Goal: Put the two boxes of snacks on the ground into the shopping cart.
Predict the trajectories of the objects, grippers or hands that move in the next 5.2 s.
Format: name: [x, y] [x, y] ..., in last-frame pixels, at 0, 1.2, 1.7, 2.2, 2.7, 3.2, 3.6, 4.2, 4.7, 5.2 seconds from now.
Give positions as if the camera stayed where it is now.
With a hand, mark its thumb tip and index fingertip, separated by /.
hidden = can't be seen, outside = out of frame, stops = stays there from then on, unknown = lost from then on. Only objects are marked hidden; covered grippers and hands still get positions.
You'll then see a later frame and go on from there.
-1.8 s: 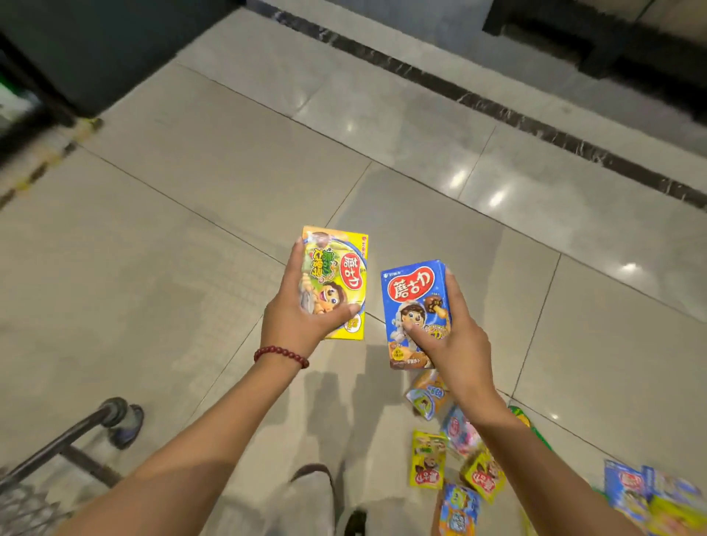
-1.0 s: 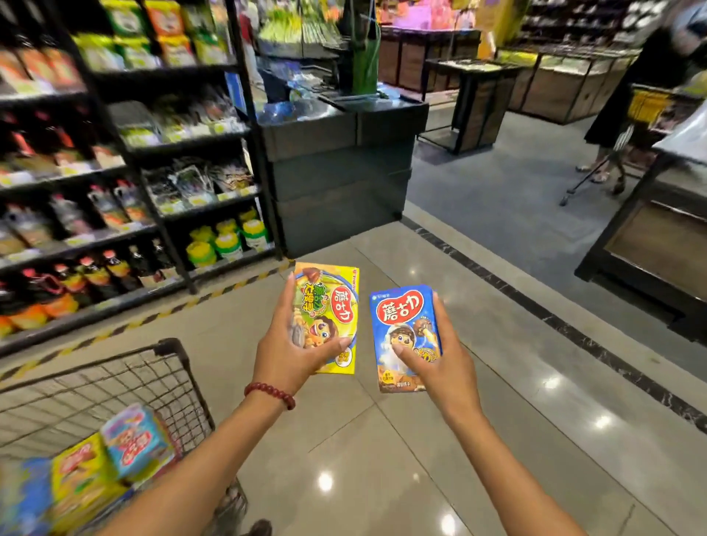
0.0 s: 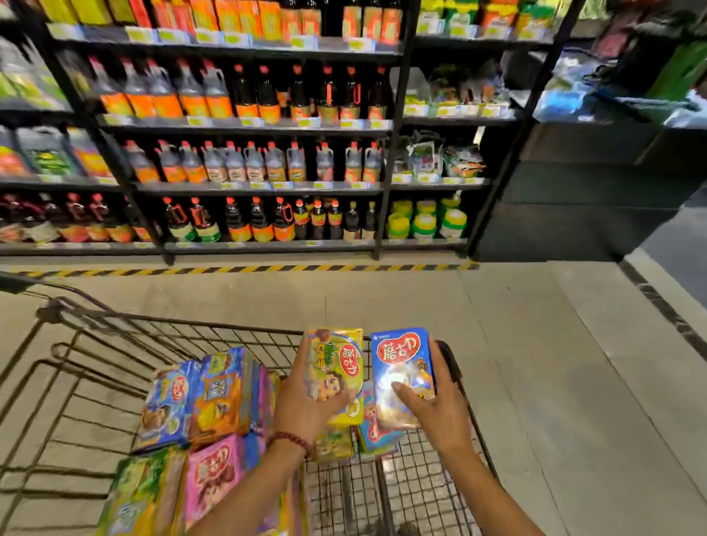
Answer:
yellow mushroom biscuit box with sideways logo: [335, 376] [328, 413] [329, 433] stops
dark blue mushroom biscuit box: [403, 377] [370, 401] [372, 410] stops
left hand: [356, 395]/[314, 335] [342, 426]/[306, 390] [338, 400]/[317, 366] [452, 364]/[454, 314] outside unknown
right hand: [398, 388]/[422, 344] [369, 406]/[384, 379] [385, 399]/[395, 383] [492, 393]/[514, 376] outside unknown

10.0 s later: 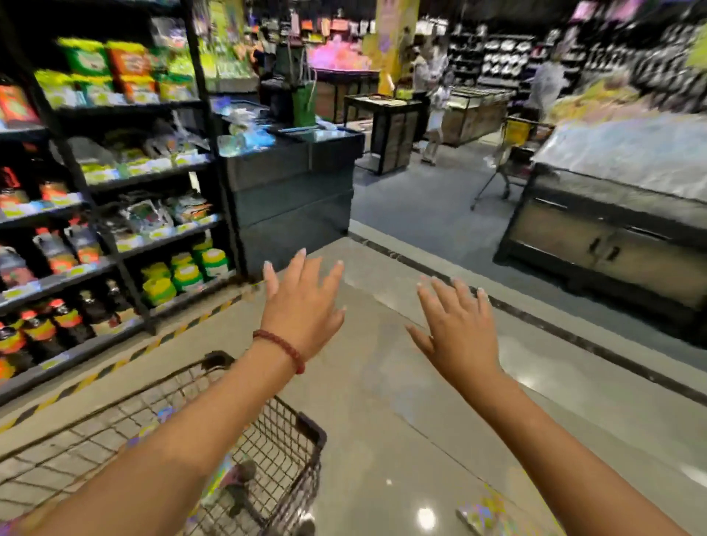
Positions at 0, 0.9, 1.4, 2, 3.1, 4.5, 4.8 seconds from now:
orange fish cracker box: [484, 516] [484, 516] [484, 516] [484, 516] [505, 433] outside outside
light blue and pink mushroom biscuit box: outside outside outside outside [549, 476] [210, 331] [144, 394]
left hand: [343, 301]/[337, 252] [629, 382]/[626, 348] [517, 455]/[520, 432] [488, 521]/[475, 478] [518, 453]/[493, 408] [39, 475]/outside outside
right hand: [406, 329]/[422, 292] outside [600, 510]/[614, 513] outside [542, 475]/[572, 463] [204, 339]/[210, 276] [142, 402]/[151, 343]

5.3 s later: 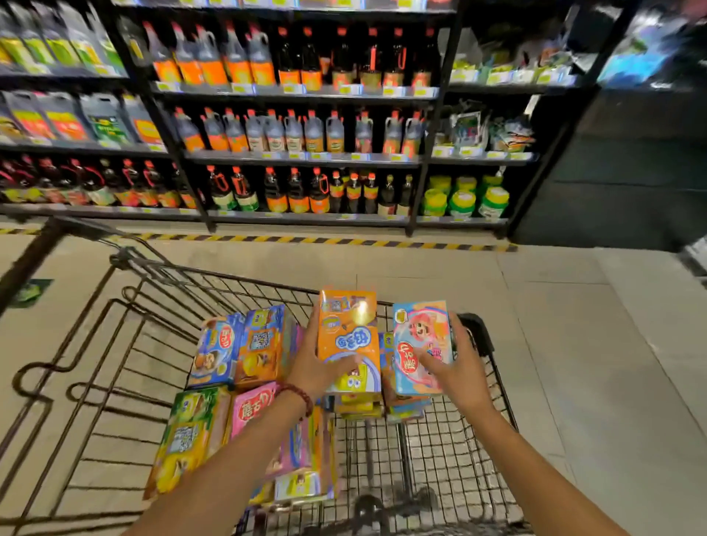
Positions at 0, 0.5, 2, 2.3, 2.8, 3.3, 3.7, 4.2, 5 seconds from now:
orange fish cracker box: [348, 341] [358, 356] [350, 376] stops
light blue and pink mushroom biscuit box: [422, 347] [401, 347] [396, 365] stops
left hand: [353, 363]/[321, 309] [361, 367]/[334, 333] [413, 361]/[436, 312] outside unknown
right hand: [415, 350]/[436, 315] [395, 347]/[413, 318] [490, 404]/[533, 374] outside unknown

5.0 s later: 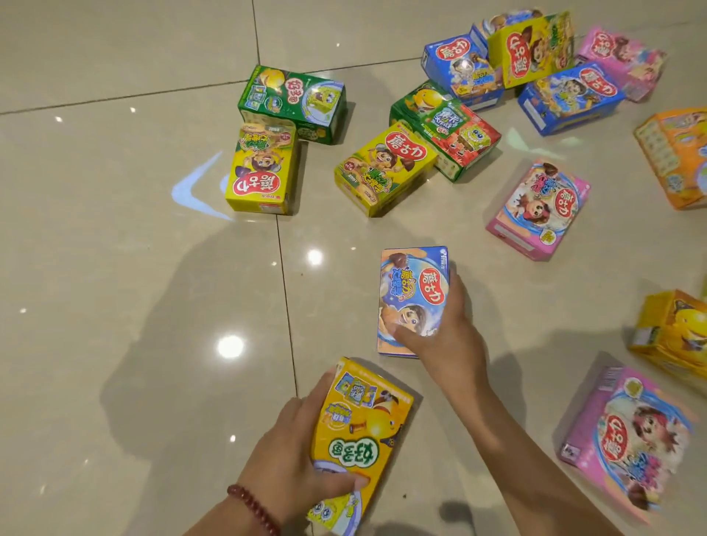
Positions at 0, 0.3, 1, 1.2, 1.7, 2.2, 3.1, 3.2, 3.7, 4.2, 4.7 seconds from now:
yellow fish cracker box: [358, 444] [283, 435] hidden hidden hidden hidden hidden hidden hidden hidden hidden
blue and peach mushroom biscuit box: [413, 301] [448, 351] hidden hidden hidden hidden hidden hidden hidden hidden hidden
left hand: [368, 485]/[333, 363] [321, 474]/[238, 349] unknown
right hand: [388, 322]/[444, 269] [425, 383]/[482, 297] unknown

